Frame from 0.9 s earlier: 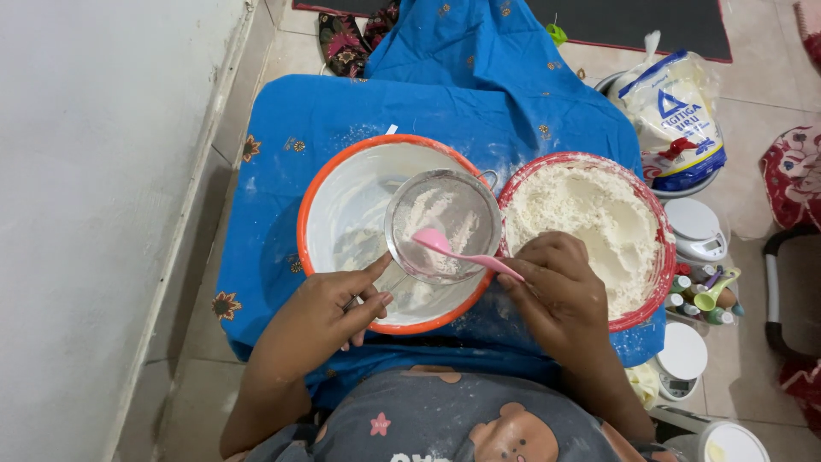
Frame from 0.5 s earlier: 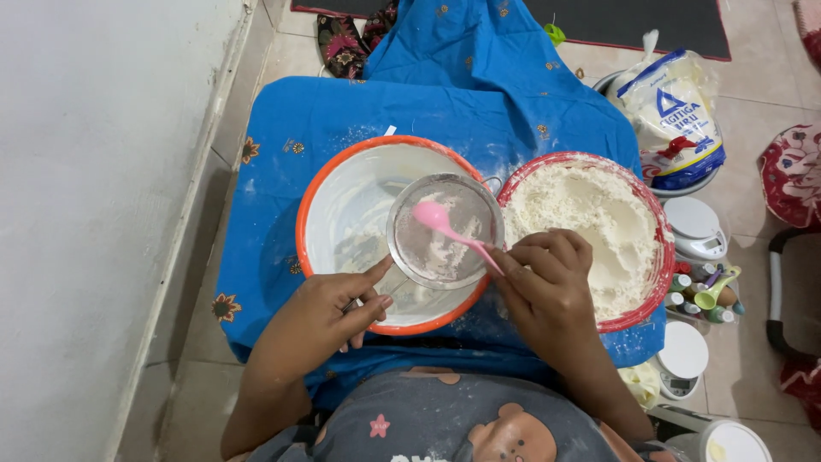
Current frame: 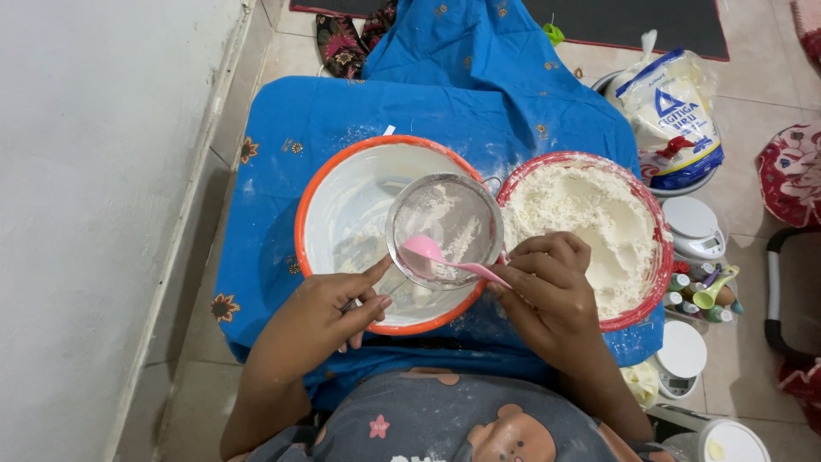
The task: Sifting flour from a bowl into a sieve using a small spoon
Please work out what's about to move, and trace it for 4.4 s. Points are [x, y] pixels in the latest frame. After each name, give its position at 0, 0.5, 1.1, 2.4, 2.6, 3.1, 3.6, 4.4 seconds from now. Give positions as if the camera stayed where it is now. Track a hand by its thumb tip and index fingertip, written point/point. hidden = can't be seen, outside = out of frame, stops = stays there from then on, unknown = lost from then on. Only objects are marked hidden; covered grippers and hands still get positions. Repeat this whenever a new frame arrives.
small pink plastic spoon: [452, 262] [456, 245] [463, 244] [476, 262] [479, 247] [634, 214] [655, 199] [648, 212]
left hand: [381, 299]/[395, 273] [385, 298]/[395, 288] [387, 293]/[390, 306] [382, 294]/[387, 299] [379, 295]/[389, 284] [383, 299]/[387, 261] [382, 300]/[383, 263] [378, 301]/[380, 265]
right hand: [486, 280]/[481, 267] [488, 268]/[488, 255] [491, 267]/[494, 253] [510, 267]/[509, 265] [510, 261]/[509, 256] [686, 240]/[676, 234] [710, 226]/[692, 213] [678, 239]/[686, 227]

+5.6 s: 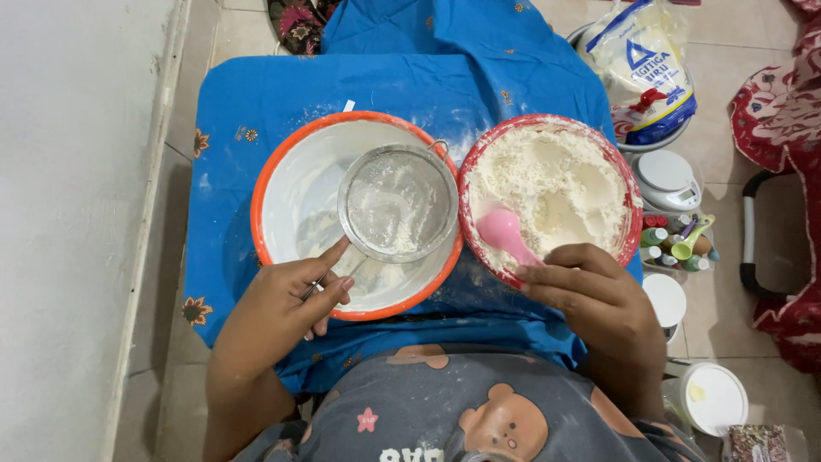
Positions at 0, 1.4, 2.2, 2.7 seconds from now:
small pink plastic spoon: [516, 244] [547, 225] [580, 228] [585, 234]
right hand: [538, 308]/[525, 294] [570, 278]/[562, 257] [601, 239]/[629, 215] [588, 258]/[613, 231]

